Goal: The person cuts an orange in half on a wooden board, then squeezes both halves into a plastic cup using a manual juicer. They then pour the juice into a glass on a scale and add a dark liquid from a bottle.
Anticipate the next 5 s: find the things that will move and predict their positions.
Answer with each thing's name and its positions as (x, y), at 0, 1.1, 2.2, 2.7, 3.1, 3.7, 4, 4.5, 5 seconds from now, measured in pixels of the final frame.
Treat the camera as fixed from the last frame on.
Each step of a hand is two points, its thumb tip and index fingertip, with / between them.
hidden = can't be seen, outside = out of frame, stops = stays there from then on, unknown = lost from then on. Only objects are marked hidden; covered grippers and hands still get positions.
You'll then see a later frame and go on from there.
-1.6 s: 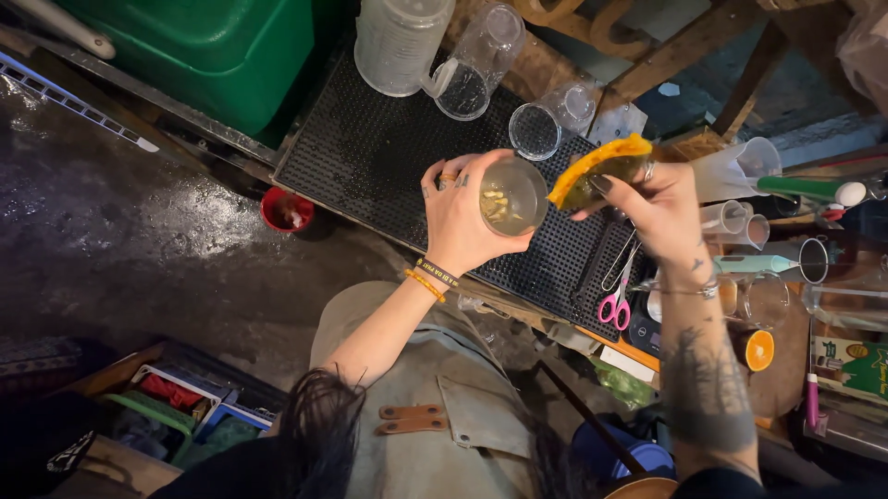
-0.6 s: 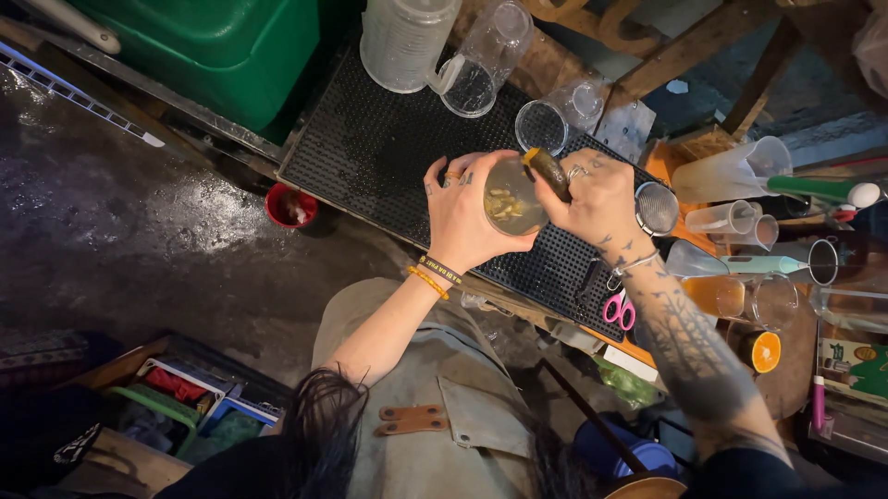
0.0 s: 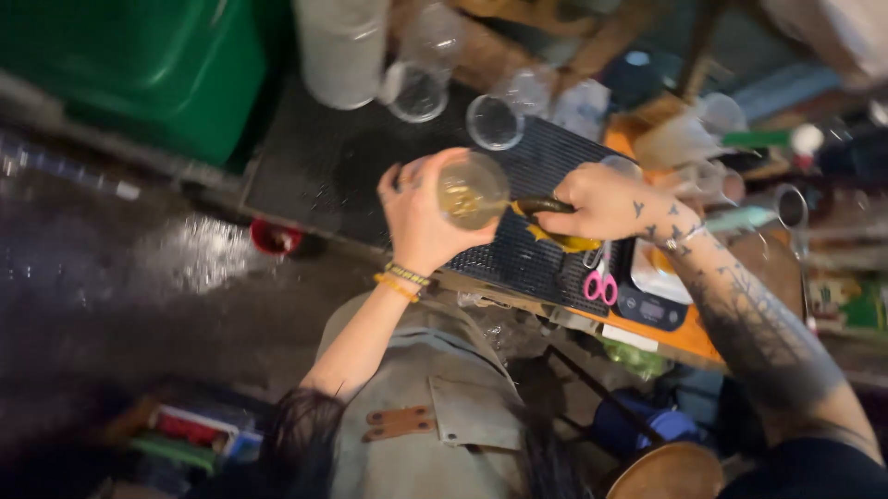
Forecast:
green-skinned orange half: (549, 218) outside hidden hidden hidden hidden hidden hidden hidden
green-skinned orange half: (749, 304) (749, 304) (837, 332) (477, 189) (454, 193) (453, 193) (468, 180) (485, 172) (475, 184)
translucent plastic juicer strainer: (472, 191) (489, 206) (468, 195) (458, 199) (454, 205) (457, 206) stops
left hand: (492, 227)/(463, 152) (493, 218)/(508, 185) (491, 228)/(461, 157) (486, 238)/(450, 162) stops
right hand: (538, 221)/(585, 221) outside (799, 313)/(866, 336) (479, 223)/(470, 153) (465, 224)/(456, 174) (441, 214)/(468, 193) (458, 201)/(449, 158) (466, 222)/(479, 120) (449, 198)/(480, 173)

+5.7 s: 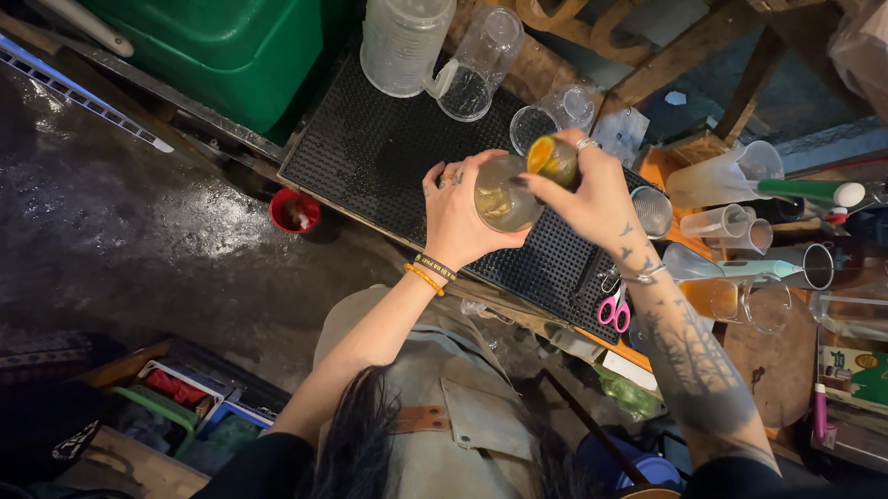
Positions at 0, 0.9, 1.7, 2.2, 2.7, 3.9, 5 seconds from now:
green-skinned orange half: (552, 161) (536, 174) (562, 159) (557, 171) (549, 179) (554, 169) (576, 162)
right hand: (526, 183)/(545, 148) (523, 187)/(535, 160) (551, 160)/(550, 152) (522, 201)/(561, 147) (518, 178)/(552, 186) (543, 175)/(559, 156) (548, 192)/(568, 154)

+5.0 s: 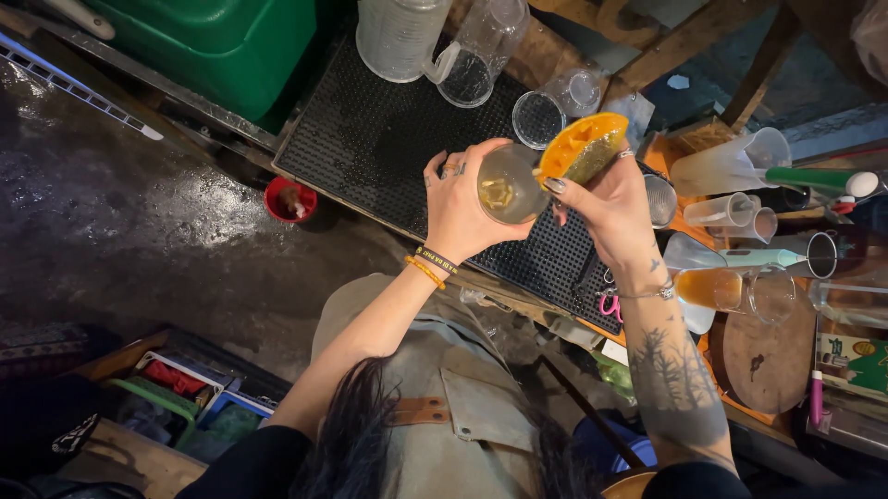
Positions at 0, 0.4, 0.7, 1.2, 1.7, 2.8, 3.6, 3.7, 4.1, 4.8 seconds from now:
green-skinned orange half: (583, 150) (570, 162) (565, 158) (574, 152) (569, 156) (567, 142) (555, 159) (555, 160) (573, 144) (560, 151)
right hand: (553, 181)/(574, 141) (536, 179)/(571, 152) (538, 157)/(560, 162) (572, 136)/(561, 134) (539, 176)/(571, 146) (543, 174)/(563, 130) (552, 152)/(566, 167) (552, 149)/(566, 171) (573, 138)/(573, 118) (554, 156)/(561, 154)

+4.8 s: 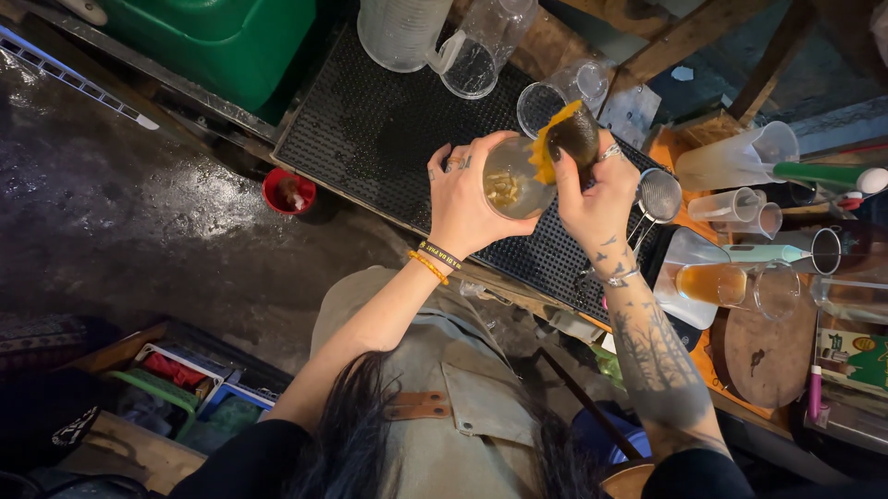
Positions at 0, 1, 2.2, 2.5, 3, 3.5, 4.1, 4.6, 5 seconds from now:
green-skinned orange half: (568, 143) (563, 182) (576, 137) (552, 151) (582, 188) (600, 134) (554, 148) (568, 189) (670, 330)
left hand: (537, 217)/(512, 135) (538, 218)/(514, 137) (541, 216)/(513, 135) (541, 217)/(513, 136) (540, 216)/(515, 135) (541, 217)/(514, 136) (539, 217)/(512, 136) (542, 218)/(516, 138) (537, 215)/(529, 142)
right hand: (562, 148)/(569, 146) (561, 201)/(599, 202) (562, 137)/(580, 135) (536, 149)/(569, 169) (581, 207)/(630, 215) (582, 168)/(590, 117) (534, 146)/(565, 164) (560, 201)/(607, 202) (655, 330)/(665, 354)

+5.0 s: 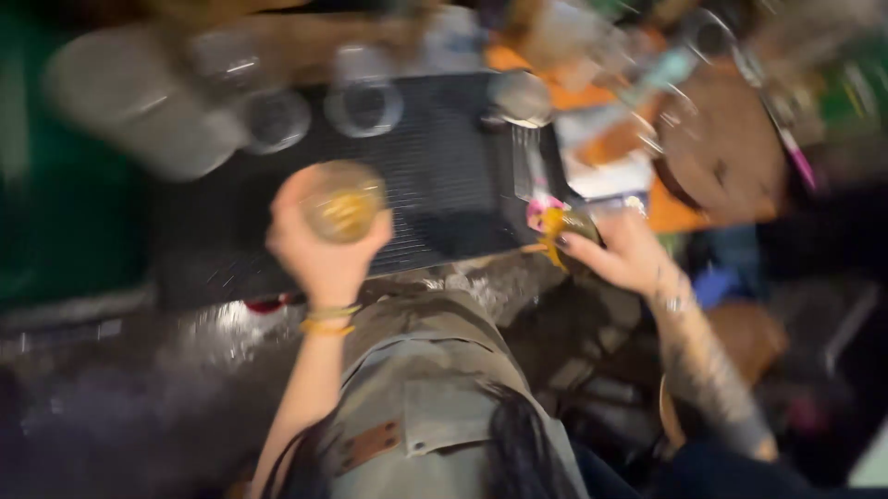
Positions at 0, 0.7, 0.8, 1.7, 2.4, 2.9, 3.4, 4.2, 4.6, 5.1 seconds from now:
translucent plastic juicer strainer: (343, 201) (374, 209) (367, 207) (343, 194) (347, 193) (366, 181) (696, 419) outside (451, 366) hidden
clear plastic cup: hidden (413, 220) (407, 214) (349, 218) (346, 219) (354, 212) (342, 217) (330, 208) (331, 209) (364, 209)
left hand: (382, 219)/(312, 174) (390, 206)/(364, 179) (415, 233)/(329, 171) (390, 239)/(329, 192) (389, 236)/(328, 191) (393, 241)/(329, 190) (373, 225)/(336, 207) (326, 199)/(307, 204) (348, 212)/(320, 206) (400, 231)/(363, 201)
right hand: (554, 242)/(581, 254) outside (619, 427)/(631, 416) (339, 243)/(325, 154) (349, 246)/(332, 151) (362, 241)/(360, 127) (654, 434)/(730, 406) outside (440, 367)/(463, 368) (337, 271)/(343, 268)

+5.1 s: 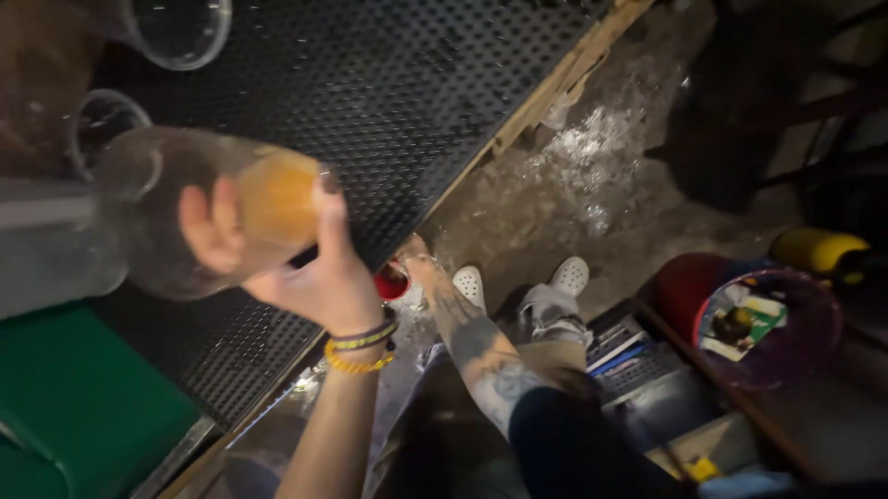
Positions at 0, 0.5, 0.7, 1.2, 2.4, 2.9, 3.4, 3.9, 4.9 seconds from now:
clear plastic cup: (208, 208) (229, 190) (235, 189) hidden hidden hidden hidden hidden hidden
left hand: (328, 185)/(212, 192) (352, 282)/(124, 242) (337, 317)/(135, 264) (157, 246)/(67, 259) outside outside (403, 24)/(403, 34) (277, 220)/(293, 209) (282, 218)/(301, 212)
right hand: (394, 242)/(402, 231) (320, 333)/(396, 158) (183, 323)/(167, 85) unknown

